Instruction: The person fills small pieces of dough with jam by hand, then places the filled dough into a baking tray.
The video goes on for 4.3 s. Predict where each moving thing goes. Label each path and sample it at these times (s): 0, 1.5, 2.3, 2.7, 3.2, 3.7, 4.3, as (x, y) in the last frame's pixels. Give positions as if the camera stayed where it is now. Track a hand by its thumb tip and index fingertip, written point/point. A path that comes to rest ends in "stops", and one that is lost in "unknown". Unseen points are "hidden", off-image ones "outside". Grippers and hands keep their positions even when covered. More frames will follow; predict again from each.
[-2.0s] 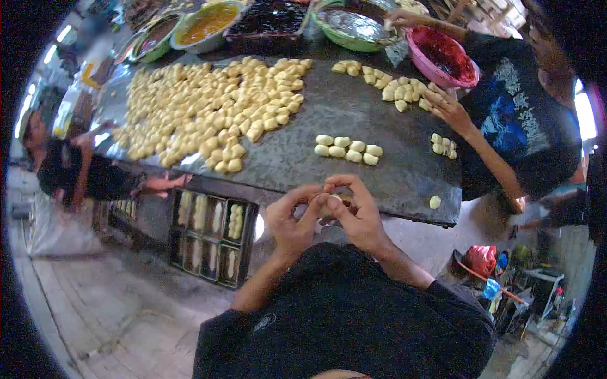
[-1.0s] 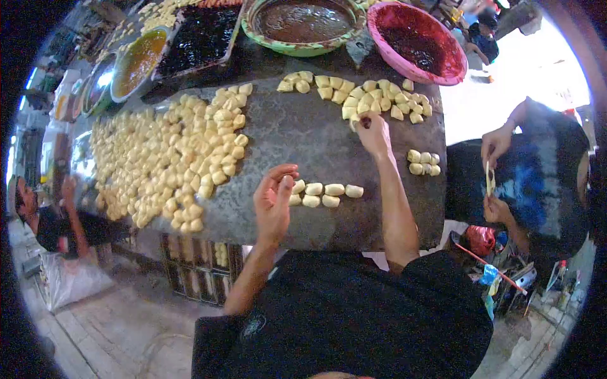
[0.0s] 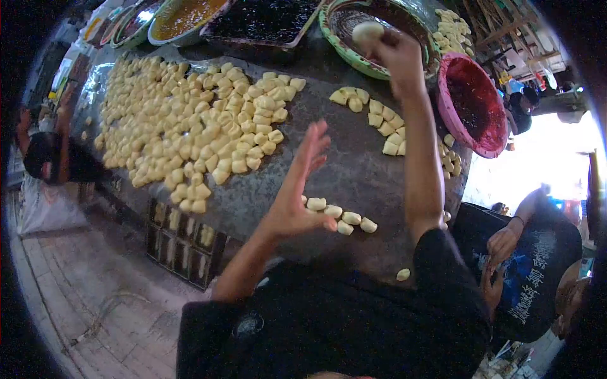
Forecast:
small dough piece: (367, 34) (222, 270) (191, 373) (188, 373) (192, 371) (250, 326) (361, 235)
left hand: (339, 238)/(313, 126) (201, 267)/(211, 261) (188, 378)/(184, 376) outside (186, 376)/(181, 371) (241, 336)/(242, 332) (318, 227)/(320, 213)
right hand: (367, 39)/(364, 34) (231, 276)/(223, 265) outside/(187, 372) outside/(187, 369) outside (251, 335)/(250, 327) (365, 249)/(375, 234)

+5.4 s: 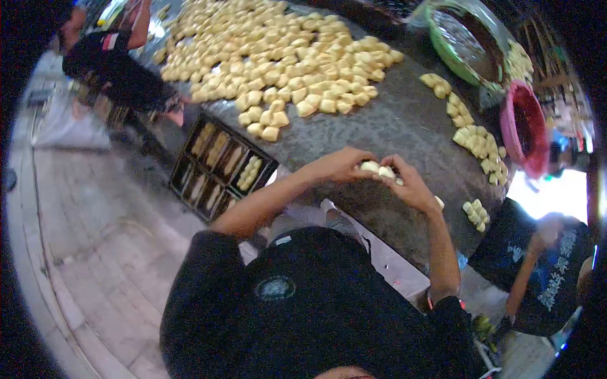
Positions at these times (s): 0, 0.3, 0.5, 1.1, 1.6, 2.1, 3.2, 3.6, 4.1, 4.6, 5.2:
cluster of eight filled dough pieces: (381, 171) (262, 196) (228, 185) (230, 160) stops
small dough piece: hidden hidden hidden (250, 135) (278, 138) (396, 170) (472, 50) (455, 44) (438, 36) (256, 198) (195, 274)
small dough piece: hidden hidden hidden hidden hidden hidden hidden (337, 39) (335, 114) (244, 218) (184, 286)
left hand: (373, 178)/(374, 163) (257, 205)/(259, 192) (226, 191)/(222, 180) (209, 186)/(204, 178) (242, 182)/(240, 169) (392, 168)/(389, 124) (377, 55)/(374, 50) (321, 26)/(332, 28) (357, 96)/(363, 88) (231, 186)/(245, 184) (194, 282)/(186, 275)
right hand: (380, 179)/(384, 166) (252, 205)/(250, 189) (222, 191)/(213, 180) (219, 167)/(214, 158) (283, 142)/(289, 139) (393, 178)/(398, 166) (471, 50)/(471, 46) (454, 44)/(450, 44) (451, 35)/(444, 31) (277, 199)/(269, 189) (201, 278)/(201, 271)

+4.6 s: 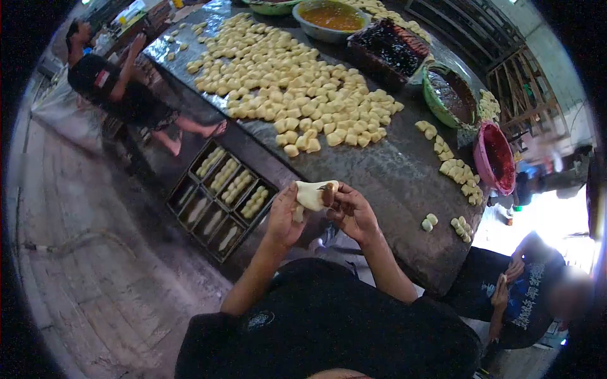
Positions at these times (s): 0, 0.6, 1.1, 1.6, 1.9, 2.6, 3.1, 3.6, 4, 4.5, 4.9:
small dough piece: (316, 194) (255, 259) (246, 282) (243, 285) (272, 255) (395, 221) (426, 209) stops
small dough piece: (298, 215) (226, 282) (207, 293) (203, 297) (229, 269) (387, 212) (399, 180) (424, 182) (458, 204) (451, 99) (444, 100)
left hand: (290, 184)/(303, 184) (245, 274)/(241, 263) (230, 290)/(227, 279) (231, 289)/(224, 282) (252, 255)/(250, 248) (403, 217)/(409, 203) (412, 179)/(414, 170) (434, 166)/(428, 148) (470, 217)/(477, 201) (387, 134)/(388, 127) (380, 107)/(387, 114)
right hand: (340, 193)/(331, 185) (255, 269)/(256, 262) (232, 300)/(236, 294) (225, 300)/(229, 292) (260, 266)/(263, 256) (405, 226)/(404, 218) (434, 215)/(439, 206) (430, 182)/(425, 178) (463, 202)/(457, 196) (452, 100)/(452, 95) (448, 105)/(441, 101)

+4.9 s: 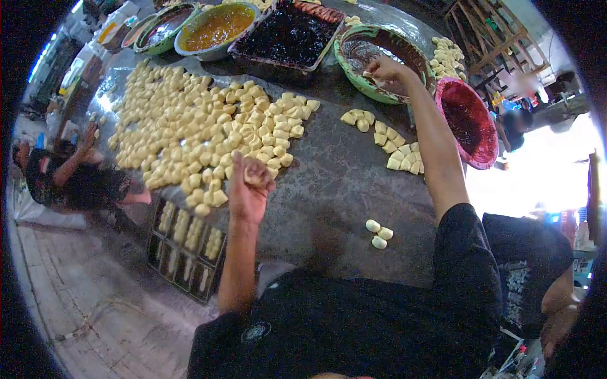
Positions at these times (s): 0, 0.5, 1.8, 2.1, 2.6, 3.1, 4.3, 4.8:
small dough piece: (371, 75) (302, 166) (187, 330) (197, 322) (253, 277) (365, 238) stops
small dough piece: (253, 177) hidden (158, 366) (172, 351) (208, 310) (327, 245) (395, 89) (370, 76)
left hand: (240, 155)/(254, 158) (264, 198)/(268, 185) (170, 365)/(165, 363) (187, 362)/(179, 364) (226, 299)/(222, 292) (344, 240)/(357, 226) (315, 162)/(321, 143) (238, 150)/(245, 158)
right hand: (377, 80)/(368, 77) (298, 178)/(289, 167) (166, 367)/(167, 352) (177, 346)/(181, 341) (232, 308)/(233, 300) (374, 259)/(379, 246) (393, 96)/(394, 90) (374, 77)/(367, 79)

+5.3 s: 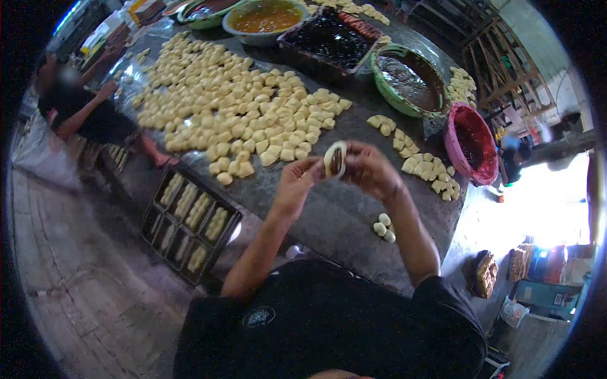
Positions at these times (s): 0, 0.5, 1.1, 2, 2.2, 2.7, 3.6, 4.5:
small dough piece: (335, 159) (271, 237) (222, 278) (272, 265) (309, 256) (374, 214) hidden (374, 214)
small dough piece: (262, 195) (219, 262) hidden hidden (276, 266) (349, 211) (426, 222) (404, 88)
left hand: (314, 160)/(323, 157) (249, 263)/(246, 242) (189, 321)/(183, 315) (250, 285)/(252, 274) (299, 270)/(305, 251) (357, 192)/(364, 182) (441, 238)/(462, 206) (309, 144)/(314, 139)
right hand: (350, 161)/(335, 149) (259, 261)/(255, 244) (191, 316)/(198, 303) (256, 291)/(258, 286) (316, 273)/(312, 264) (386, 226)/(391, 215) (449, 245)/(440, 220) (407, 92)/(397, 86)

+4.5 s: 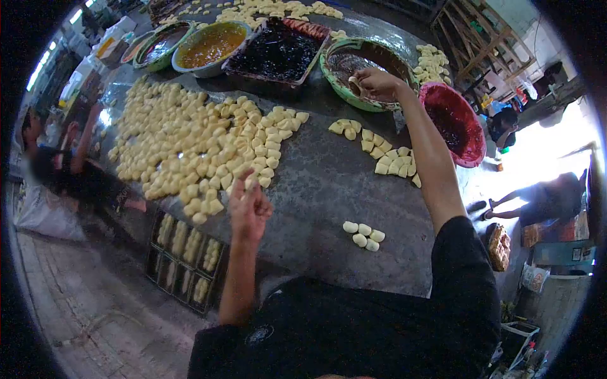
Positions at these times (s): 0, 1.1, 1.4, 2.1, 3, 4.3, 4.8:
small dough piece: (357, 85) (179, 364) (163, 365) (169, 353) (385, 234) hidden hidden
small dough piece: (251, 185) (174, 356) (162, 361) (165, 347) hidden (316, 224) (343, 200)
left hand: (251, 182)/(257, 174) (181, 351)/(179, 348) (172, 361)/(166, 355) (168, 341)/(167, 336) (344, 237)/(350, 227) (301, 184)/(327, 185) (366, 250)/(368, 220)
right hand: (361, 89)/(350, 85) (182, 358)/(187, 352) (167, 360)/(170, 353) (173, 350)/(175, 340) (392, 237)/(391, 230) (322, 233)/(322, 221) (336, 229)/(336, 218)

